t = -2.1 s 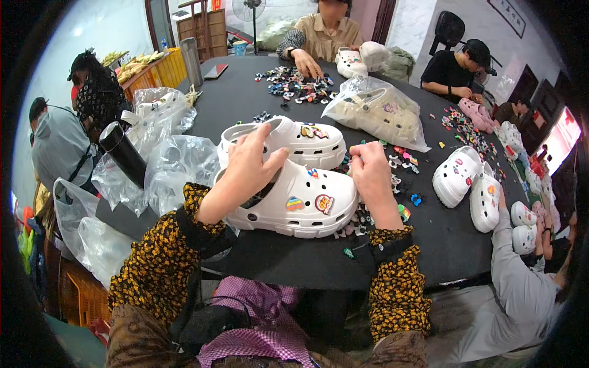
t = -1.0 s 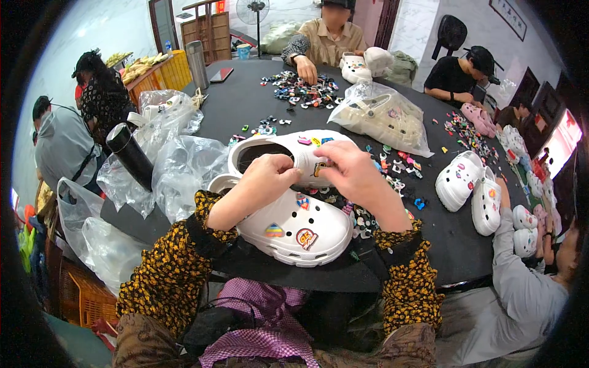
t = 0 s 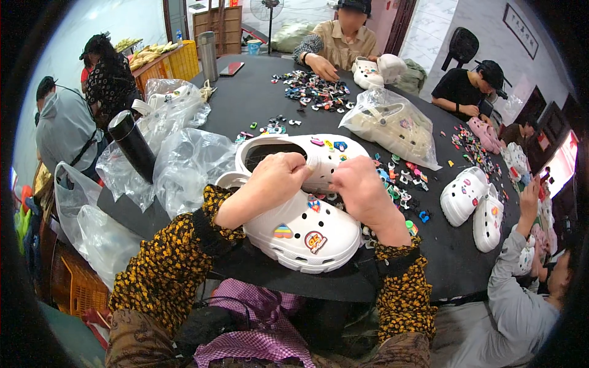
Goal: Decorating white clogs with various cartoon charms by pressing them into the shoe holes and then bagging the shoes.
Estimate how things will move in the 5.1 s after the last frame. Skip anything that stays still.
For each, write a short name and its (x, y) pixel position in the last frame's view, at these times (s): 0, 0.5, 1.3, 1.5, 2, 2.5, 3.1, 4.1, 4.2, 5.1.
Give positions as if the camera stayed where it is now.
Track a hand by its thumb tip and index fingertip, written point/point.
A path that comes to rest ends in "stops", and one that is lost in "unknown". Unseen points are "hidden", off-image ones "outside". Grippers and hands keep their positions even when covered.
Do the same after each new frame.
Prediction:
white clog with pink charm: (304, 159) (307, 163) (305, 164) (305, 161) (302, 166) (303, 166) (303, 166) (311, 170) stops
yellow oval charm: (329, 145) (330, 153) (341, 165) (345, 168) (335, 159) (334, 158) hidden hidden hidden hidden
small green ring charm: hidden (344, 167) (346, 171) (346, 172) (347, 175) hidden hidden (350, 179) (349, 178) hidden
left hand: (307, 170)/(297, 174) (311, 182)/(294, 183) (312, 194)/(297, 195) (313, 198)/(296, 198) (312, 187)/(297, 191) (312, 198)/(295, 197) (313, 203)/(295, 202) (312, 193)/(297, 193) stops
right hand: (337, 183)/(341, 178) (375, 161)/(369, 153) (341, 150)/(341, 143) (346, 150)/(349, 144) (352, 155)/(354, 150) (332, 163)/(333, 152) (324, 157)/(340, 155) (371, 147)/(380, 158) (367, 148)/(375, 157) (333, 172)/(351, 178)

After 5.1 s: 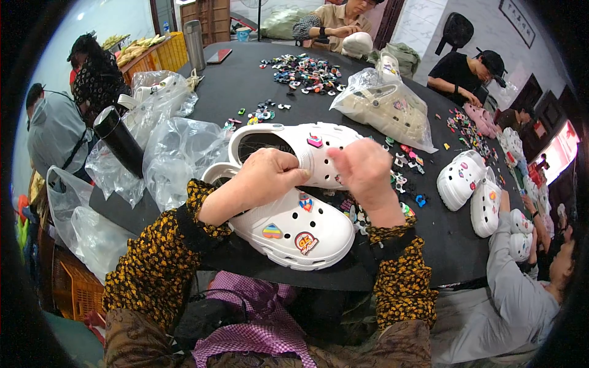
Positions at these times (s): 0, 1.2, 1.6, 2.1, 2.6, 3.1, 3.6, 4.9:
white clog with pink charm: (299, 154) (307, 152) (311, 149) (294, 154) stops
white clog with rainbow heart charm: (281, 224) (281, 224) (281, 224) (281, 224) (277, 222) (275, 218) (266, 230) (271, 226)
purple checkered charm: hidden hidden hidden (380, 197) (388, 195) (349, 204) (333, 232) (331, 225)
left hand: (303, 174)/(291, 178) (300, 165)/(282, 173) (298, 166)/(292, 157) (288, 167)/(288, 151) (233, 180)/(246, 154) (282, 207)/(277, 204) (260, 242)/(267, 234) (270, 228)/(279, 220)
right hand: (325, 156)/(345, 162) (376, 127)/(380, 145) (389, 124)/(393, 140) (384, 199)/(390, 197) (391, 198)/(394, 193) (349, 221)/(352, 214) (332, 249)/(334, 242) (323, 243)/(326, 236)

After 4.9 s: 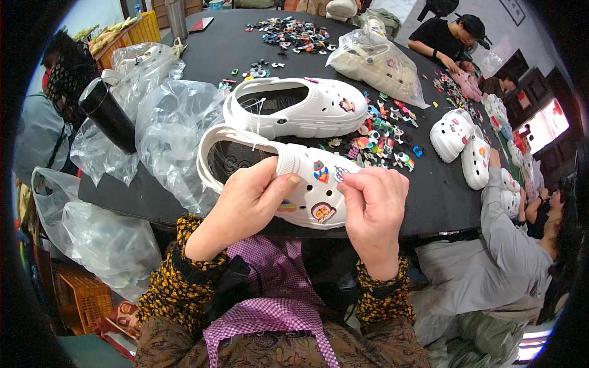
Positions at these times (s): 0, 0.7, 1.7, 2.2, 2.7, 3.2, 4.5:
purple checkered charm: (341, 174) (341, 171) (331, 168) (325, 167) (337, 156) (336, 151) (336, 151)
left hand: (289, 178)/(294, 170) (294, 175)/(297, 166) (301, 169)/(285, 175) (301, 164)/(284, 172) (291, 146)/(282, 143) (296, 118)/(290, 93) (292, 120)/(294, 102)
right hand: (343, 187)/(349, 179) (345, 191)/(346, 176) (346, 190)/(333, 173) (332, 188)/(334, 182) (402, 147)/(392, 137) (400, 122)/(397, 115) (396, 133)/(393, 124)

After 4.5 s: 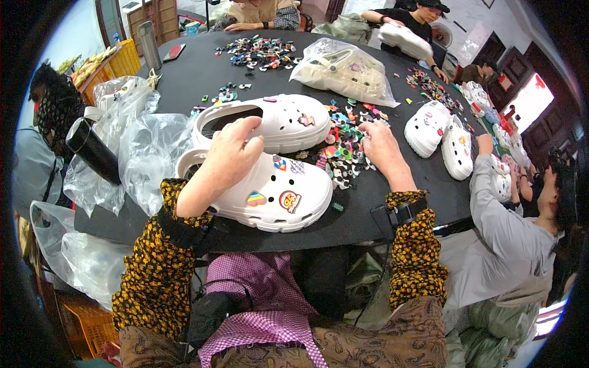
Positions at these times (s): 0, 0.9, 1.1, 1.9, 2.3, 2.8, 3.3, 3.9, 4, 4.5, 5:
brown and yellow cartoon charm: hidden hidden (309, 107) (298, 109) (294, 115) (286, 123) (287, 130) (287, 129) (288, 129) stops
left hand: (254, 141)/(256, 122) (255, 137)/(255, 128) (257, 138)/(260, 133) (259, 137)/(261, 131) (260, 138)/(264, 136) (262, 133)/(261, 126) (260, 133)/(255, 122) (261, 132)/(261, 123) (261, 132)/(261, 123) (264, 132)/(265, 125) (265, 133)/(269, 132)
right hand: (367, 137)/(363, 128) (338, 118)/(344, 108) (311, 116)/(316, 105) (307, 114)/(305, 106) (305, 117)/(305, 113) (298, 129)/(298, 124) (297, 137)/(297, 131) (290, 138)/(291, 122) (293, 136)/(293, 121) (296, 140)/(299, 125) (294, 138)/(300, 120)

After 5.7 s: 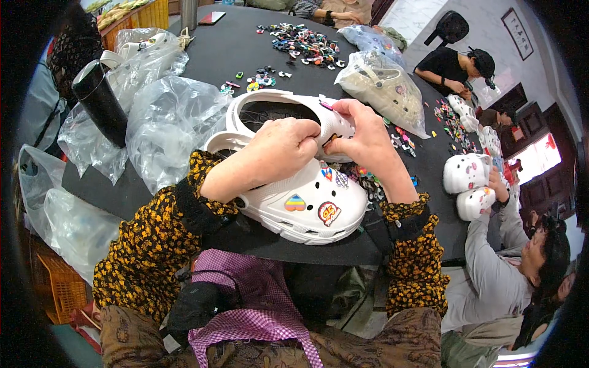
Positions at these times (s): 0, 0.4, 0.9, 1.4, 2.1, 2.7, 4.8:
left hand: (308, 141)/(313, 134) (312, 139)/(310, 135) (319, 144)/(307, 143) (317, 142)/(304, 143) (318, 134)/(314, 136) (317, 138)/(316, 138) (325, 126)/(315, 133)
right hand: (332, 146)/(337, 106) (328, 146)/(335, 116) (328, 151)/(337, 120) (332, 155)/(339, 136) (333, 149)/(340, 132) (332, 143)/(344, 122) (343, 147)/(345, 142)

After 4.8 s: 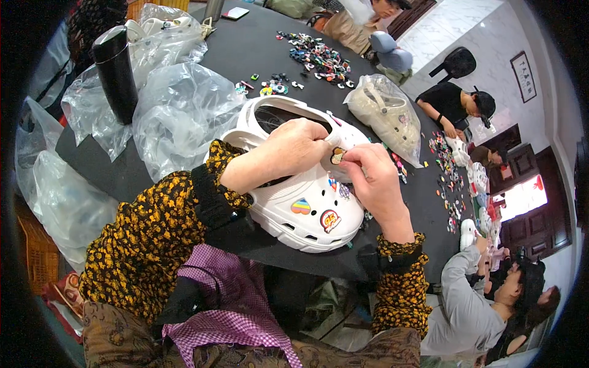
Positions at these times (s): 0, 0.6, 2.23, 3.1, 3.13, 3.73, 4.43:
white clog with pink charm: (306, 134) (348, 130) (341, 148) (438, 213) stops
clear plastic bag: (184, 117) (184, 117) (184, 117) (195, 131) (195, 131) (181, 68) (296, 158)
brown and yellow cartoon charm: (338, 155) (331, 155) (337, 147) hidden hidden hidden (378, 187)
left hand: (332, 142)/(320, 147) (322, 147)/(316, 150) (281, 125)/(290, 98) (176, 141)/(183, 116) (174, 138)/(182, 114) (116, 58)/(126, 28) (264, 213)/(304, 193)
right hand: (345, 164)/(348, 160) (333, 161)/(349, 161) (343, 167)/(352, 140) (296, 144)/(301, 129) (296, 144)/(301, 129) (310, 156)/(321, 139) (272, 207)/(315, 119)

